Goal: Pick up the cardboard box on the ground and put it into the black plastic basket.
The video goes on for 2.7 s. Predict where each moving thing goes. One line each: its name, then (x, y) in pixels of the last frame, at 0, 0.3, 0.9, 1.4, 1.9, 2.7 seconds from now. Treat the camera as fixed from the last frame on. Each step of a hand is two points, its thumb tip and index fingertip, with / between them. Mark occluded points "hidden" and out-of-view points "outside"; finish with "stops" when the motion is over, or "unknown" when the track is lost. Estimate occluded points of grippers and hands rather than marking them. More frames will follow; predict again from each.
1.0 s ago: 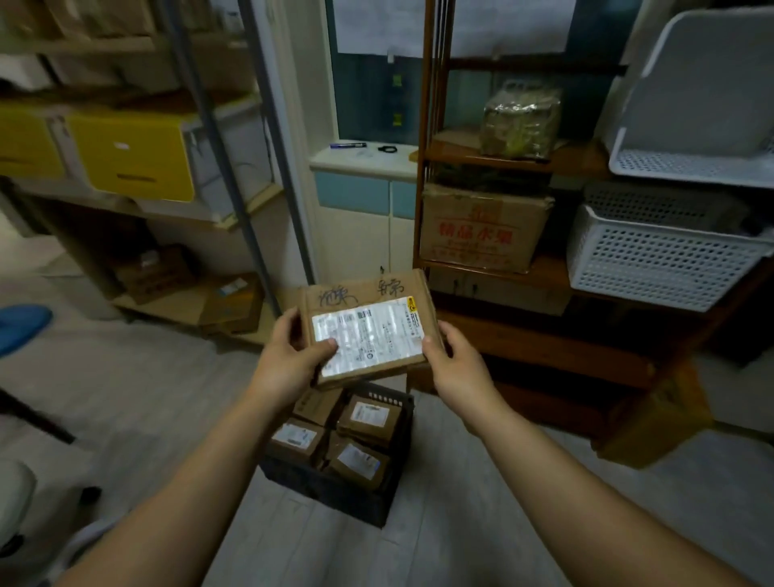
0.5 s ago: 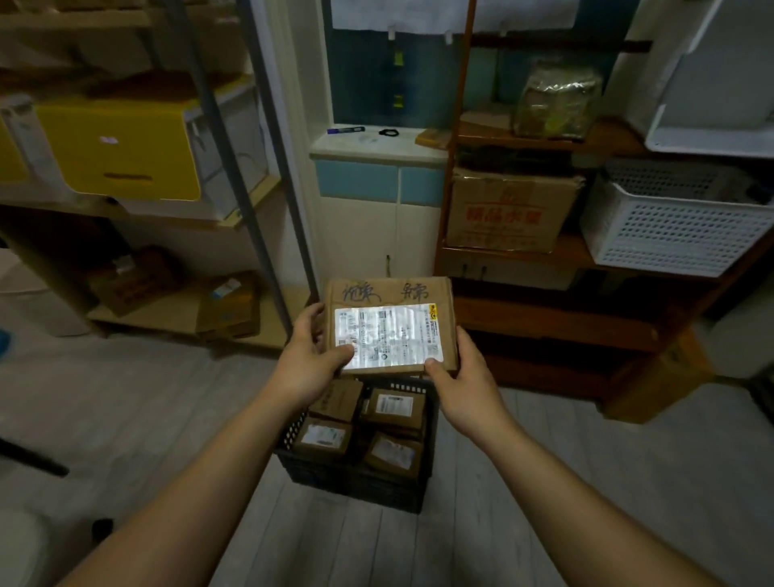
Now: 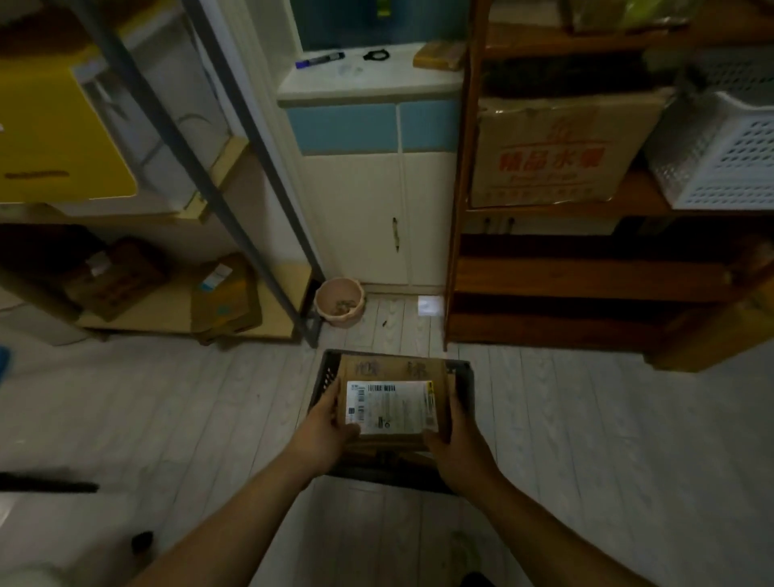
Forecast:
flat cardboard box with white shipping label and black handwriting: (393, 399) (401, 412) (429, 444) (429, 448) (429, 424) (427, 387)
left hand: (356, 426)/(346, 370) (379, 429)/(385, 399) (417, 465)/(416, 423) (409, 467)/(408, 427) (411, 438)/(408, 408) (418, 403)/(409, 382)
right hand: (421, 429)/(438, 383) (412, 439)/(420, 402) (439, 472)/(450, 443) (435, 465)/(449, 447) (436, 439)/(449, 420) (432, 407)/(448, 385)

